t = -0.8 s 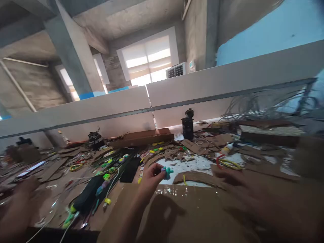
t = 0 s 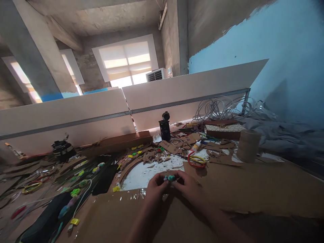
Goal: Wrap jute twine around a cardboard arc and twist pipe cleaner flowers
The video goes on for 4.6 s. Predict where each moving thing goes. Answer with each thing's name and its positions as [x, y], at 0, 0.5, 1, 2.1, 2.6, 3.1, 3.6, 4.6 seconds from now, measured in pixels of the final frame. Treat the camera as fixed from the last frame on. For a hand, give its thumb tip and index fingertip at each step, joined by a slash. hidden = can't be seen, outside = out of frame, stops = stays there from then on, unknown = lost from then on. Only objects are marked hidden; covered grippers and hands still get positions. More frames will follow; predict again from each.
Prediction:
teal pipe cleaner: [172, 178] [178, 173] [190, 164] hidden hidden hidden hidden hidden
lilac pipe cleaner: [166, 178] [167, 180] [163, 176] [165, 171] [168, 170] [171, 170] [174, 169] [167, 165]
left hand: [173, 180]/[168, 179] [165, 174]/[163, 180] [165, 173]/[162, 175] [165, 171]/[162, 175] [178, 174]/[170, 175] [176, 170]/[173, 174] [170, 167]/[169, 173] [154, 162]/[153, 172]
right hand: [172, 182]/[169, 177] [178, 175]/[178, 174] [192, 166]/[191, 163] [170, 163]/[165, 159] [178, 170]/[176, 168] [174, 173]/[175, 172] [180, 169]/[182, 171] [192, 157]/[192, 160]

